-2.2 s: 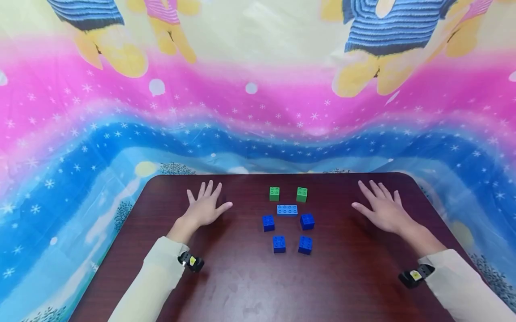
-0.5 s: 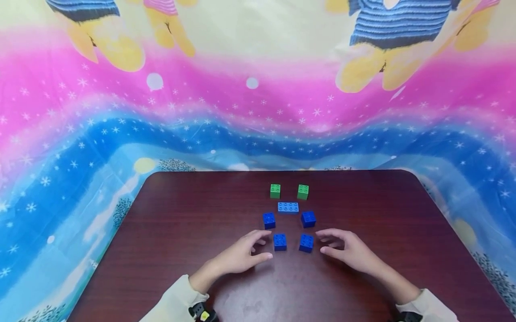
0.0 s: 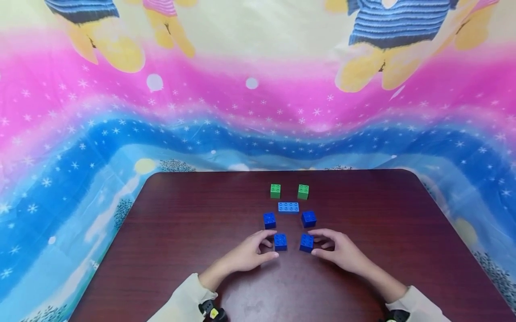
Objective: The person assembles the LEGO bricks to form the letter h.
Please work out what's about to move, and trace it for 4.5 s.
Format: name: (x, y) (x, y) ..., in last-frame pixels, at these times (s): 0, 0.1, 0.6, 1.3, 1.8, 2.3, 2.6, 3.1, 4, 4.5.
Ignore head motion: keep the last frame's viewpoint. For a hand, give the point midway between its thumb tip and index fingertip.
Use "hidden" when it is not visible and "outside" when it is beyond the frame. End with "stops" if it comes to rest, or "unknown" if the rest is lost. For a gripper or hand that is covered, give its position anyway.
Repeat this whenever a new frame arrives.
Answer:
dark blue square brick: (280, 242) (281, 242) (282, 243) (285, 243) (286, 242) (290, 241) (290, 241) (292, 242) stops
dark blue square brick: (306, 243) (306, 243) (306, 243) (307, 241) (307, 237) (303, 236) (303, 234) (300, 235) stops
left hand: (280, 244) (281, 244) (282, 244) (286, 245) (287, 244) (292, 243) (292, 243) stops
right hand: (314, 243) (312, 244) (309, 245) (310, 240) (311, 235) (307, 234) (306, 233) (302, 234) stops

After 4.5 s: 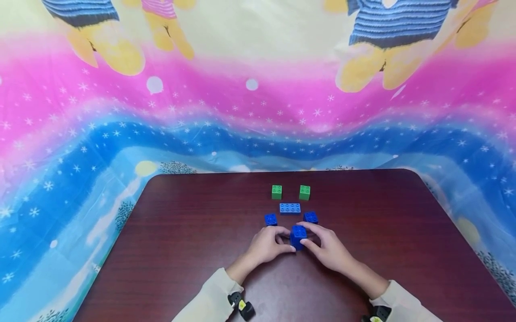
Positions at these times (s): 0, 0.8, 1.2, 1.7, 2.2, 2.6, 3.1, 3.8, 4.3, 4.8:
right hand: (302, 233) (300, 235) (299, 236) (299, 237) (300, 237) (300, 238) (300, 241) (301, 242) (305, 241) (317, 230)

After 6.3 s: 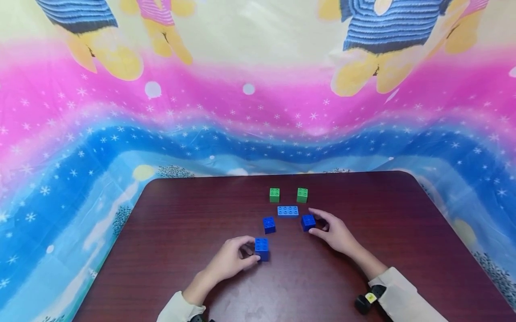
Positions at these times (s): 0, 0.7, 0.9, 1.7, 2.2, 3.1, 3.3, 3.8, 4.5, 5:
dark blue square brick: (263, 257) (248, 251) (244, 249) (239, 247) stops
dark blue square brick: (261, 246) (246, 239) (242, 238) (235, 235) stops
left hand: (262, 253) (246, 246) (242, 245) (236, 236) (236, 230) (261, 234) (270, 236) (282, 236) (274, 224) (275, 224)

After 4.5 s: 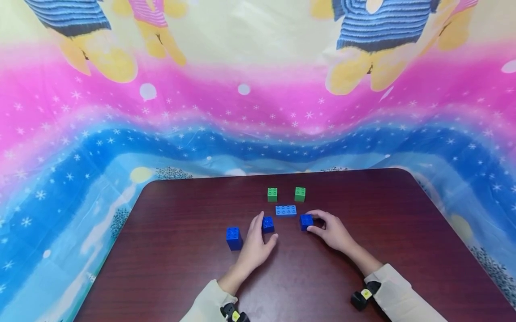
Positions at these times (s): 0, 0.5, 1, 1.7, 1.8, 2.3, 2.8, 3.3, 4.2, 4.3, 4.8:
dark blue square brick: (268, 224) (272, 228) (273, 229) (281, 236) (282, 237) (286, 239) (289, 241) (289, 241) (294, 247) stops
dark blue square brick: (306, 222) (306, 222) (307, 222) (309, 223) (309, 224) (308, 225) (304, 229) (300, 233) (299, 237) stops
left hand: (272, 224) (273, 224) (276, 228) (284, 236) (285, 237) (290, 240) (292, 241) (293, 241) (297, 245) stops
right hand: (310, 222) (310, 222) (311, 222) (313, 223) (313, 224) (312, 226) (307, 229) (302, 235) stops

